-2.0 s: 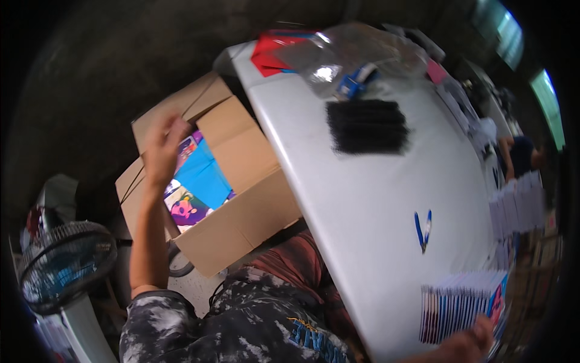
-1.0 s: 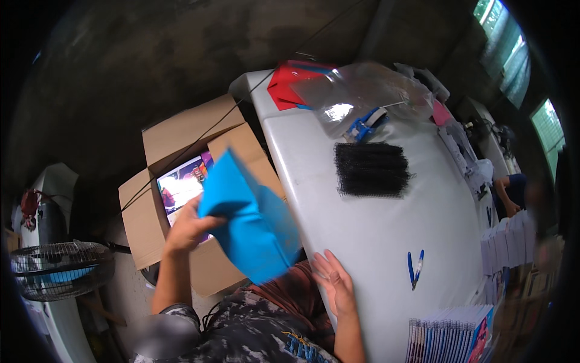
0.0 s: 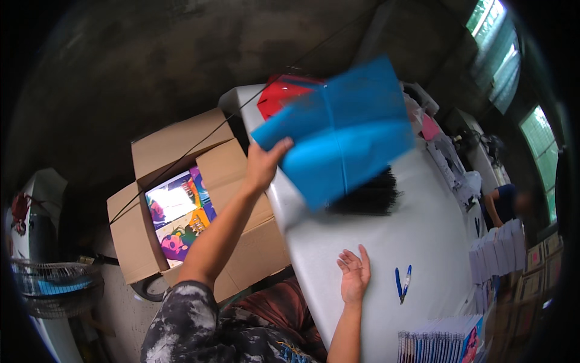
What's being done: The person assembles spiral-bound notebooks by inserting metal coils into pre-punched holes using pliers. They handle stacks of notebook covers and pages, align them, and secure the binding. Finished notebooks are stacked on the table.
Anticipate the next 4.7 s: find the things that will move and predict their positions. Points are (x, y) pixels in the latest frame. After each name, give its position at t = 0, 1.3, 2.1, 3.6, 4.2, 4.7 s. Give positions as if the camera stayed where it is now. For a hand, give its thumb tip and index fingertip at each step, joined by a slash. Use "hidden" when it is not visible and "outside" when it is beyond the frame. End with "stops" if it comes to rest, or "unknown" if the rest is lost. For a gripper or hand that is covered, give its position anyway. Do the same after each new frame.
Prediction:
blue plastic sheet: (337, 132) (299, 123) stops
blue tape dispenser: hidden (345, 122) (330, 135) stops
stack of spiral notebooks with blue and pink covers: (442, 343) (442, 343) (442, 343) (442, 343) (436, 341) (420, 339)
left hand: (289, 141)/(287, 133) (333, 128)/(320, 112) (192, 223)/(186, 215) (347, 209)/(348, 187) (433, 309)/(423, 317) (397, 292)/(388, 300)
right hand: (355, 262)/(359, 246) (345, 259)/(343, 247) (346, 262)/(346, 250) outside outside/(404, 361) outside

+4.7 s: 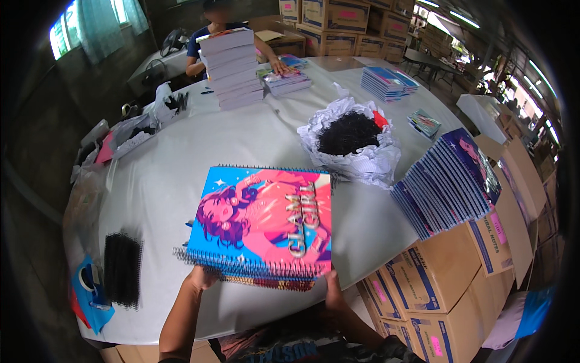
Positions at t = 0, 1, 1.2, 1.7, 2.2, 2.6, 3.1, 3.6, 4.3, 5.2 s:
stack of spiral notebooks with blue and pink covers: (261, 225) (258, 242) stops
blue-handled cutting pliers: (199, 250) (196, 272) (181, 293) (215, 325) (214, 330) (235, 319) (234, 312) (232, 314) stops
left hand: (209, 247)/(227, 247) (205, 275)/(189, 265) (172, 289)/(189, 283) (213, 317)/(230, 313) (224, 326)/(233, 312) (234, 306)/(249, 300) (231, 298)/(252, 296) (230, 301)/(254, 302) stops
right hand: (328, 268)/(313, 257) (361, 200)/(363, 186) (397, 169)/(404, 149) (210, 306)/(213, 296) (211, 316)/(212, 308) (229, 284)/(226, 275) (226, 280)/(224, 273) (224, 275)/(225, 274) (223, 272)/(224, 274) (221, 278)/(221, 272)

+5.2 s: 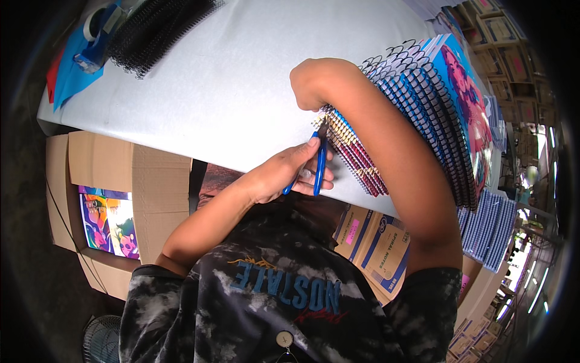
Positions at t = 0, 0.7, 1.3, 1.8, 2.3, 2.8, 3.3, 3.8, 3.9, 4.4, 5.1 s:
blue-handled cutting pliers: (314, 154) (322, 149) (320, 150) (324, 148) (334, 148) (337, 144) (335, 141) (342, 141) (342, 138) (348, 134) (357, 131)
bunch of black coil offcuts: hidden hidden hidden hidden hidden (350, 89) (348, 86) (365, 78) (365, 77) (363, 75) (370, 71)
left hand: (313, 134)/(329, 159) (321, 131)/(336, 153) (318, 135)/(329, 157) (320, 130)/(338, 156) (329, 130)/(343, 158) (334, 121)/(351, 147) (329, 118)/(348, 146) (338, 121)/(353, 151) (340, 118)/(355, 147) (340, 113)/(361, 140) (351, 113)/(367, 140)
right hand: (319, 106)/(317, 100) (332, 102)/(323, 101) (330, 106)/(322, 105) (329, 97)/(318, 98) (345, 102)/(340, 91) (344, 95)/(329, 92) (341, 90)/(327, 87) (359, 86)/(347, 82) (360, 85)/(347, 83) (362, 76)/(347, 73) (359, 72)/(354, 68)

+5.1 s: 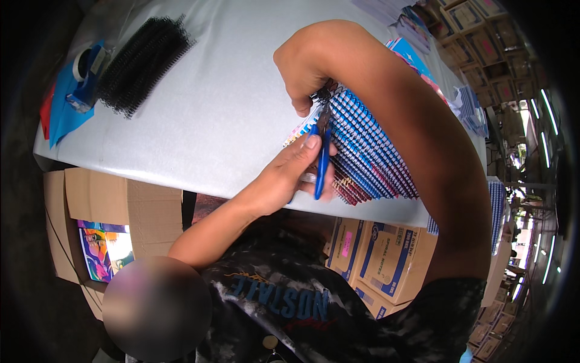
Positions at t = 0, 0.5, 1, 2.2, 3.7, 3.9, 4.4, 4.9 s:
blue-handled cutting pliers: (320, 147) (315, 146) (315, 141) (337, 140) (333, 142) (333, 139) (331, 134) (339, 144)
bunch of black coil offcuts: (324, 91) hidden hidden (307, 67) (285, 33) (287, 30) (285, 23) (414, 71)
left hand: (311, 132)/(332, 154) (305, 134)/(332, 156) (302, 124)/(334, 148) (325, 109)/(355, 142) (328, 113)/(349, 138) (326, 108)/(350, 136) (316, 100)/(349, 134) (336, 102)/(356, 130)
right hand: (313, 93)/(311, 90) (324, 86)/(323, 78) (312, 85)/(313, 74) (295, 56)/(305, 50) (281, 17)/(291, 21) (284, 12)/(294, 18) (284, 5)/(290, 13) (256, 11)/(264, 5)

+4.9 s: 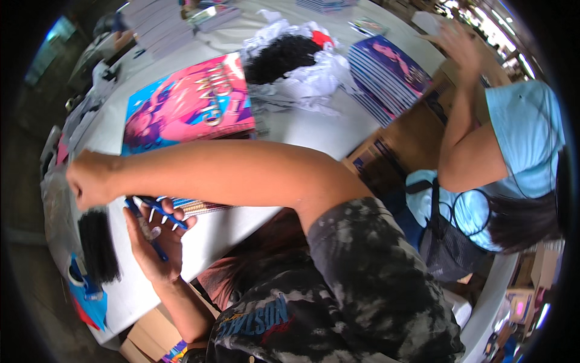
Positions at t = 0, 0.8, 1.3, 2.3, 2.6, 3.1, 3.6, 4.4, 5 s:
stack of spiral notebooks with blue and pink covers: (190, 127) (190, 127) (190, 127) (190, 127) (190, 127) (190, 127) (190, 127) (191, 145) (188, 153)
blue-handled cutting pliers: (152, 218) (169, 259) (179, 260) (150, 197) (148, 215) (158, 220) (160, 213) (162, 208) (168, 214)
bunch of black coil offcuts: (143, 114) (284, 9) (281, 63) hidden hidden hidden hidden hidden hidden
left hand: (123, 211)/(153, 198) (151, 256)/(175, 246) (165, 259)/(185, 248) (151, 199)/(162, 202) (129, 214)/(164, 203) (136, 221)/(173, 202) (139, 216)/(170, 193) (144, 209)/(171, 190) (151, 217)/(176, 199)
right hand: (84, 203)/(84, 194) outside/(271, 3) (271, 65)/(271, 58) (155, 159)/(154, 146) (157, 166)/(152, 148) (167, 165)/(154, 145) (166, 161)/(152, 144) (154, 164)/(127, 156) (144, 177)/(121, 160)

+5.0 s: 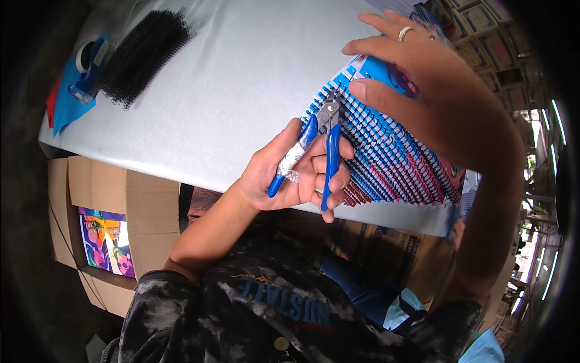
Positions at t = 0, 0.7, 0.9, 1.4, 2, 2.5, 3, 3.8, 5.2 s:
stack of spiral notebooks with blue and pink covers: (390, 127) (390, 123) (392, 125) (389, 125) (387, 126) (392, 124) (403, 129) (400, 127) (390, 130)
blue-handled cutting pliers: (319, 143) (330, 140) (334, 136) (336, 136) (336, 136) (309, 145) (304, 140) (296, 138) (292, 148)
left hand: (288, 114)/(351, 150) (294, 111)/(365, 149) (302, 107)/(369, 144) (305, 110)/(372, 134) (299, 115)/(369, 141) (283, 118)/(340, 153) (291, 112)/(331, 143) (276, 108)/(327, 141) (291, 124)/(314, 150)
right hand: (372, 100)/(362, 44) (374, 93)/(361, 73) (377, 92)/(362, 73) (380, 91)/(356, 74) (369, 99)/(347, 69) (364, 102)/(339, 63) (492, 171)/(541, 152) (400, 183)/(431, 176) (375, 166)/(434, 173)

